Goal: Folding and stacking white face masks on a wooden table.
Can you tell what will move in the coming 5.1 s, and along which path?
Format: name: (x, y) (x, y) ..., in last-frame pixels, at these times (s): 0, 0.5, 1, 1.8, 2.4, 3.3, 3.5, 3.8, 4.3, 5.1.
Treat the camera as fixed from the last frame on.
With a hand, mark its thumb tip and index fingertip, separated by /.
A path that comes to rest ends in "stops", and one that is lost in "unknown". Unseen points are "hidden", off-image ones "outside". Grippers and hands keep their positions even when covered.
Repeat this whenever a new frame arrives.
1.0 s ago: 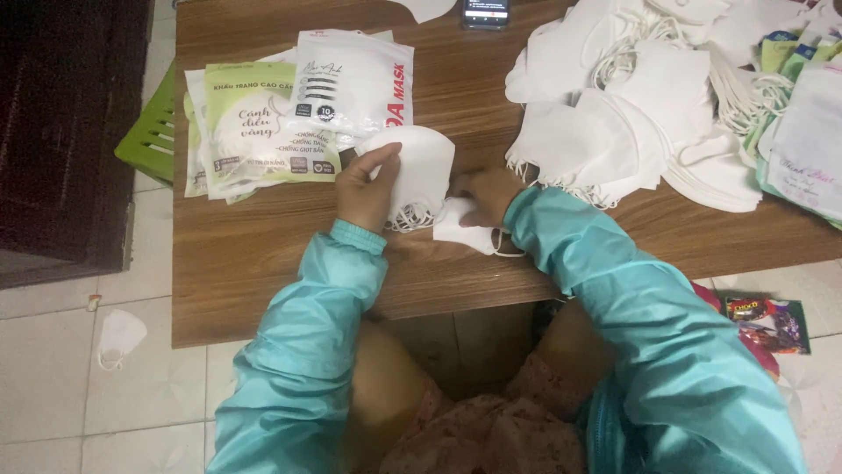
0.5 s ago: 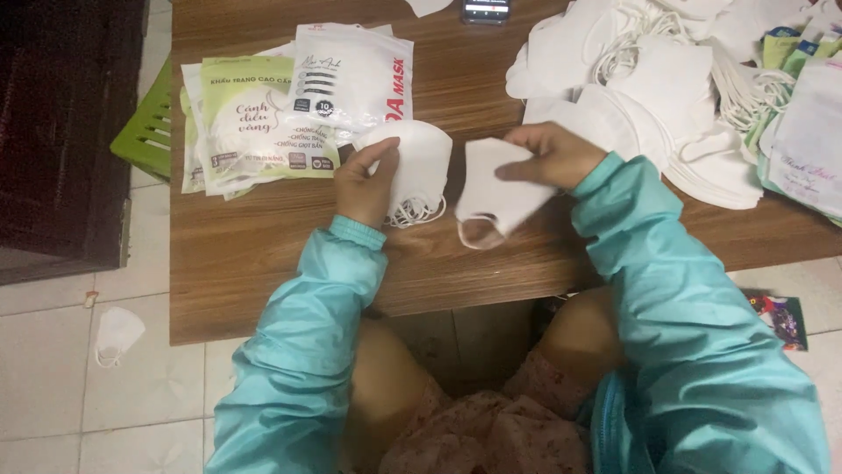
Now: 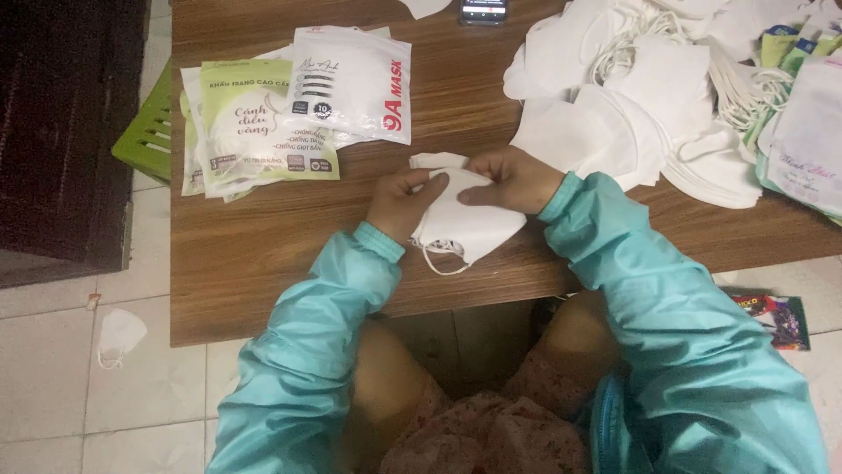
stack of white face masks: (441, 198) (449, 203) (446, 203) (436, 199) (445, 201) (451, 203) (454, 200) (459, 203) (459, 210) (440, 199)
white face mask: (471, 215) (460, 206) (457, 205) hidden hidden hidden hidden hidden hidden hidden
white face mask: (555, 134) (555, 134) (536, 129) (480, 195) (469, 204) (467, 206) (463, 200) (468, 202) (465, 208) hidden
white face mask: hidden hidden hidden hidden hidden hidden hidden (546, 133) (547, 132) (481, 183)
left hand: (452, 176)/(451, 174) (439, 174)/(442, 178) (434, 172)/(435, 177) (433, 162)/(438, 167) (442, 168)/(443, 173) (448, 173)/(447, 175) (437, 167)/(441, 169) (438, 173)/(444, 171) (444, 178)/(449, 176) (423, 153)/(428, 155)
right hand: (457, 200)/(454, 193) (564, 141)/(563, 108) (553, 129)/(554, 111) (482, 184)/(483, 178) (475, 191)/(475, 187) (472, 197)/(472, 194) (495, 160)/(498, 151) (562, 144)/(585, 114) (574, 118)/(578, 109) (491, 157)/(492, 151)

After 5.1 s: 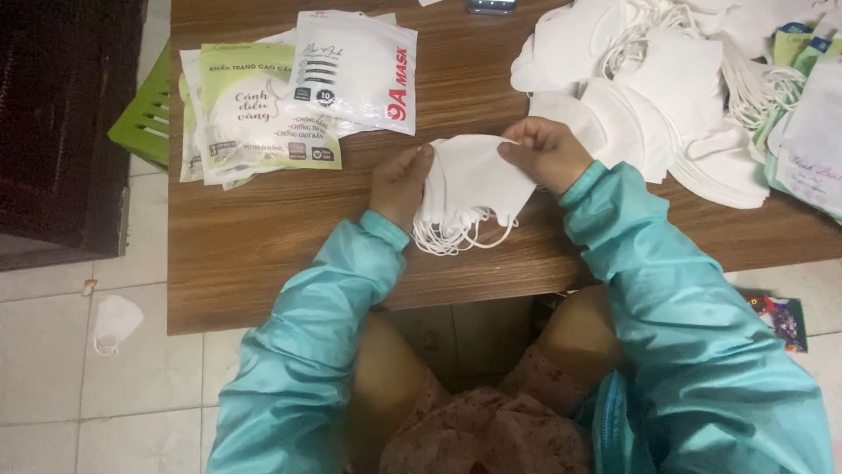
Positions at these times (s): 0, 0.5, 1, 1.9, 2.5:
stack of white face masks: (445, 192) (457, 189) (463, 194) (456, 193) (443, 188)
white face mask: (487, 178) (465, 184) (470, 191) (461, 190) hidden
white face mask: (566, 117) (566, 117) (566, 117) (566, 117) (517, 141)
left hand: (429, 145)/(433, 147) (431, 149)/(439, 148) (456, 171)/(459, 152) (444, 170)/(451, 162) (439, 156)/(440, 153)
right hand: (498, 151)/(499, 145) (478, 165)/(481, 156) (473, 173)/(474, 159) (581, 126)/(588, 113) (543, 125)/(545, 118)

